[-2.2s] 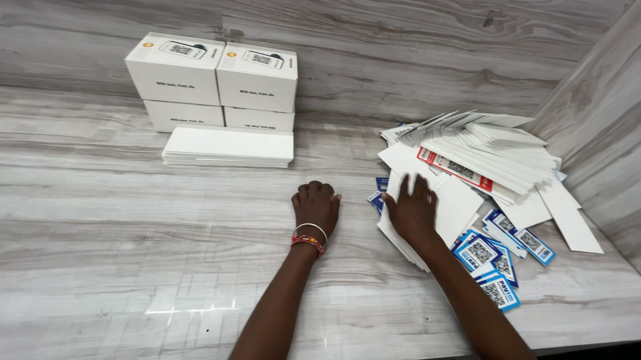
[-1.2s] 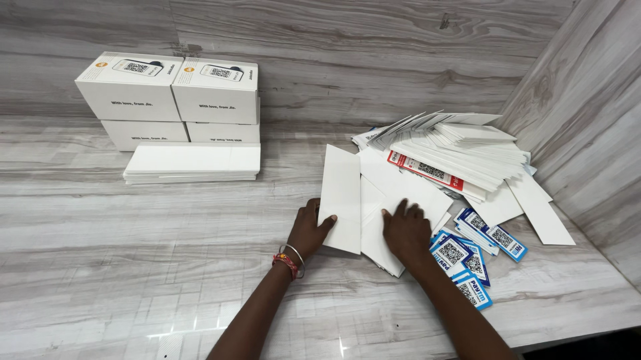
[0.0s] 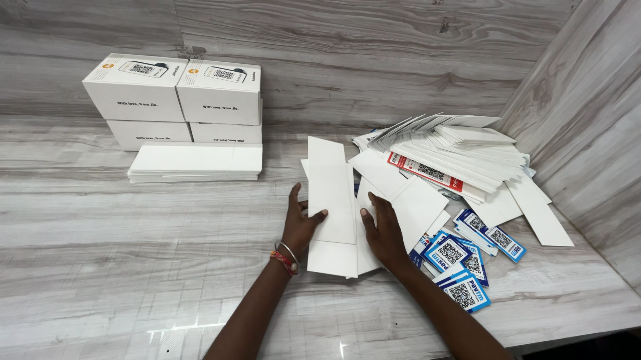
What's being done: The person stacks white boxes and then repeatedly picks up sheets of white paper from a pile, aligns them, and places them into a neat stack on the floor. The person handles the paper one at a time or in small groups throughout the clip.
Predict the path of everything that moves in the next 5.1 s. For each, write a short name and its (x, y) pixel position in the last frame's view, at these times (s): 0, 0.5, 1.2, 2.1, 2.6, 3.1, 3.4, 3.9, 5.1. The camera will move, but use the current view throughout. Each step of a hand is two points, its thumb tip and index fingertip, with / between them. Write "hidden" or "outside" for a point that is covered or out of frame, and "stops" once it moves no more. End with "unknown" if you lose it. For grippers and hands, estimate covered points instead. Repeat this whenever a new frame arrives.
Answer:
bundle of white paper sheets: (333, 205) (345, 149) (331, 169) (201, 154) (197, 152) (197, 156) stops
bundle of white paper sheets: hidden hidden (400, 217) (400, 217) (400, 217) (400, 217) (392, 220) (358, 216) (341, 216)
left hand: (327, 212)/(306, 188) (323, 193)/(307, 166) (320, 196)/(311, 188) (299, 205)/(292, 194) (307, 215)/(297, 205) (304, 214)/(297, 202) (298, 216)/(299, 205) (345, 227)/(334, 220) (338, 226)/(320, 206)
right hand: (362, 211)/(370, 193) (339, 208)/(348, 188) (332, 223)/(339, 201) (264, 170)/(263, 170) (246, 168)/(246, 171) (254, 180)/(233, 157) (359, 204)/(369, 183) (366, 230)/(377, 208) (377, 220)/(389, 201)

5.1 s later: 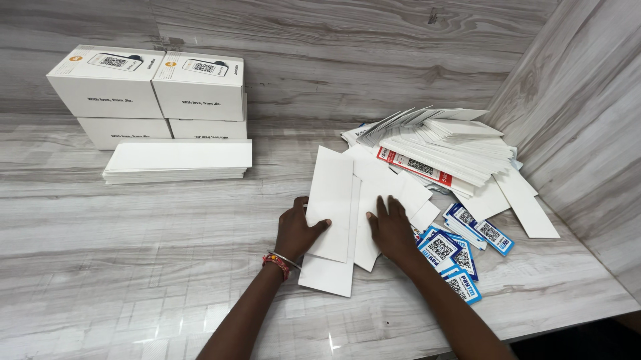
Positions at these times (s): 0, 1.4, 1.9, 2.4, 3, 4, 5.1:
bundle of white paper sheets: (332, 212) (318, 151) (306, 152) (279, 149) (175, 153) (180, 152) (170, 151)
left hand: (329, 222)/(310, 201) (292, 184)/(279, 168) (292, 188)/(282, 178) (283, 184)/(274, 177) (100, 171)/(81, 173) (131, 173)/(96, 160) (280, 201)/(292, 179)
right hand: (368, 215)/(380, 196) (321, 188)/(321, 183) (312, 200)/(314, 192) (311, 196)/(315, 196) (237, 167)/(233, 171) (230, 174)/(251, 164) (331, 204)/(336, 187)

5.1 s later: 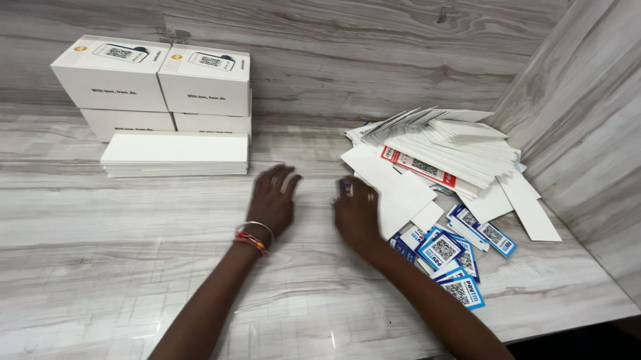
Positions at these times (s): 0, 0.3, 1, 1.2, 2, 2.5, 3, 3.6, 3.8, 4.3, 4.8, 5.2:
bundle of white paper sheets: (396, 192) (389, 199) (324, 173) (311, 160) (283, 132) (309, 148) (320, 161) (264, 144) (179, 147) (176, 138) (171, 144) (179, 144)
left hand: (284, 197)/(297, 174) (376, 222)/(361, 189) (322, 188)/(310, 181) (308, 183)/(297, 171) (284, 180)/(264, 160) (303, 191)/(289, 169) (312, 195)/(297, 176) (280, 178)/(267, 158) (214, 177)/(193, 166) (208, 189)/(203, 182) (216, 188)/(211, 183) (317, 215)/(322, 205)
right hand: (335, 201)/(341, 184) (427, 194)/(443, 196) (355, 211)/(351, 190) (347, 193)/(348, 178) (303, 230)/(312, 194) (329, 210)/(335, 178) (324, 206)/(333, 181) (307, 180)/(309, 175) (261, 160)/(255, 150) (223, 157)/(223, 158) (228, 166)/(218, 155) (410, 166)/(412, 129)

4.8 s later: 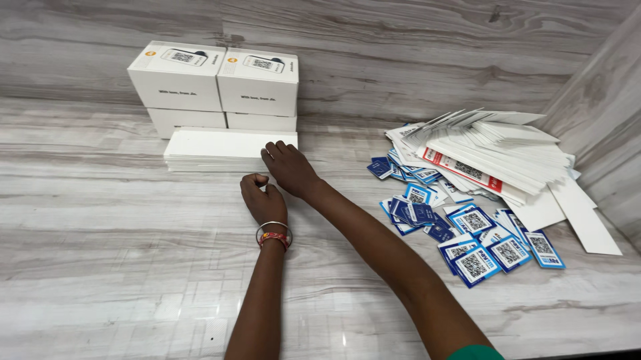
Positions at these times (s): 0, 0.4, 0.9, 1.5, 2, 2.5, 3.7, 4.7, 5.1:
large fanned batch of white sheets: (501, 161) (501, 161) (509, 157) (448, 180) (407, 193) (406, 187) (416, 192) stops
bundle of white paper sheets: hidden hidden hidden hidden hidden (410, 217) (392, 207) (409, 187) (379, 181)
red and white Airtel QR card: (463, 170) (463, 170) (463, 170) (468, 176) (472, 181) stops
left hand: (269, 187)/(265, 181) (363, 217)/(368, 207) (356, 212)/(361, 200) (357, 203)/(353, 190) (350, 206)/(350, 191) (365, 221)/(374, 197) (368, 212)/(390, 198) (385, 203)/(370, 182) (362, 185)/(349, 179)
right hand: (279, 166)/(270, 155) (455, 172)/(461, 135) (482, 166)/(478, 138) (421, 191)/(416, 162) (411, 178)/(431, 157) (421, 181)/(438, 167) (406, 198)/(412, 189) (396, 226)/(400, 202) (392, 218)/(384, 218)

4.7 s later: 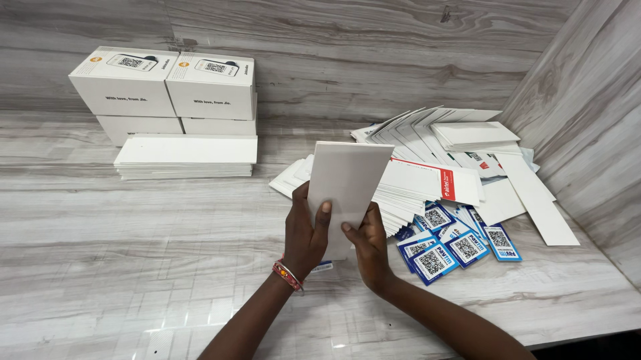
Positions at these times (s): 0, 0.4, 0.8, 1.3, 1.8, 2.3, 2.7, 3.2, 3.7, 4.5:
bundle of white paper sheets: (344, 185) (316, 181) (269, 117) (190, 142) (180, 145) stops
bundle of white paper sheets: hidden hidden hidden hidden hidden hidden hidden hidden (347, 205) (349, 224)
left hand: (327, 203)/(316, 182) (304, 186)/(295, 180) (317, 256)/(311, 249) (313, 255)/(316, 240) (281, 219)/(280, 217) (119, 155)/(97, 155) (128, 149)/(106, 149) (184, 162)/(155, 133) (319, 222)/(336, 201) (322, 232)/(340, 210)
right hand: (344, 224)/(350, 201) (342, 217)/(336, 217) (326, 155)/(330, 151) (240, 148)/(238, 147) (223, 156)/(222, 158) (275, 168)/(273, 161) (263, 176)/(265, 166) (339, 163)/(350, 147) (371, 193)/(378, 185) (374, 191)/(379, 183)

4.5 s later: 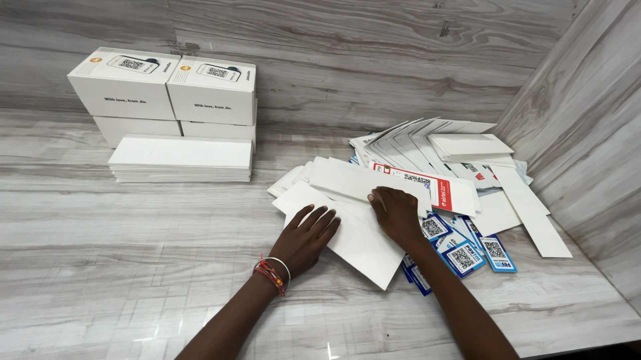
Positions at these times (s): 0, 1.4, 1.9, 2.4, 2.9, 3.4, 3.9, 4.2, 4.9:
bundle of white paper sheets: (346, 232) (325, 194) (264, 168) (184, 149) (173, 150) (180, 150) stops
bundle of white paper sheets: hidden hidden hidden hidden hidden (376, 185) (353, 236) (358, 260) (351, 268)
left hand: (318, 239)/(337, 218) (314, 219)/(306, 203) (276, 193)/(263, 175) (192, 187)/(177, 176) (199, 186)/(182, 175) (268, 203)/(273, 190) (315, 241)/(333, 222) (307, 240)/(332, 215) (324, 243)/(338, 225)
right hand: (371, 199)/(376, 192) (329, 233)/(338, 208) (316, 216)/(320, 217) (248, 168)/(246, 168) (232, 170)/(232, 171) (321, 174)/(323, 158) (369, 199)/(374, 184) (374, 201)/(373, 209) (382, 196)/(371, 203)

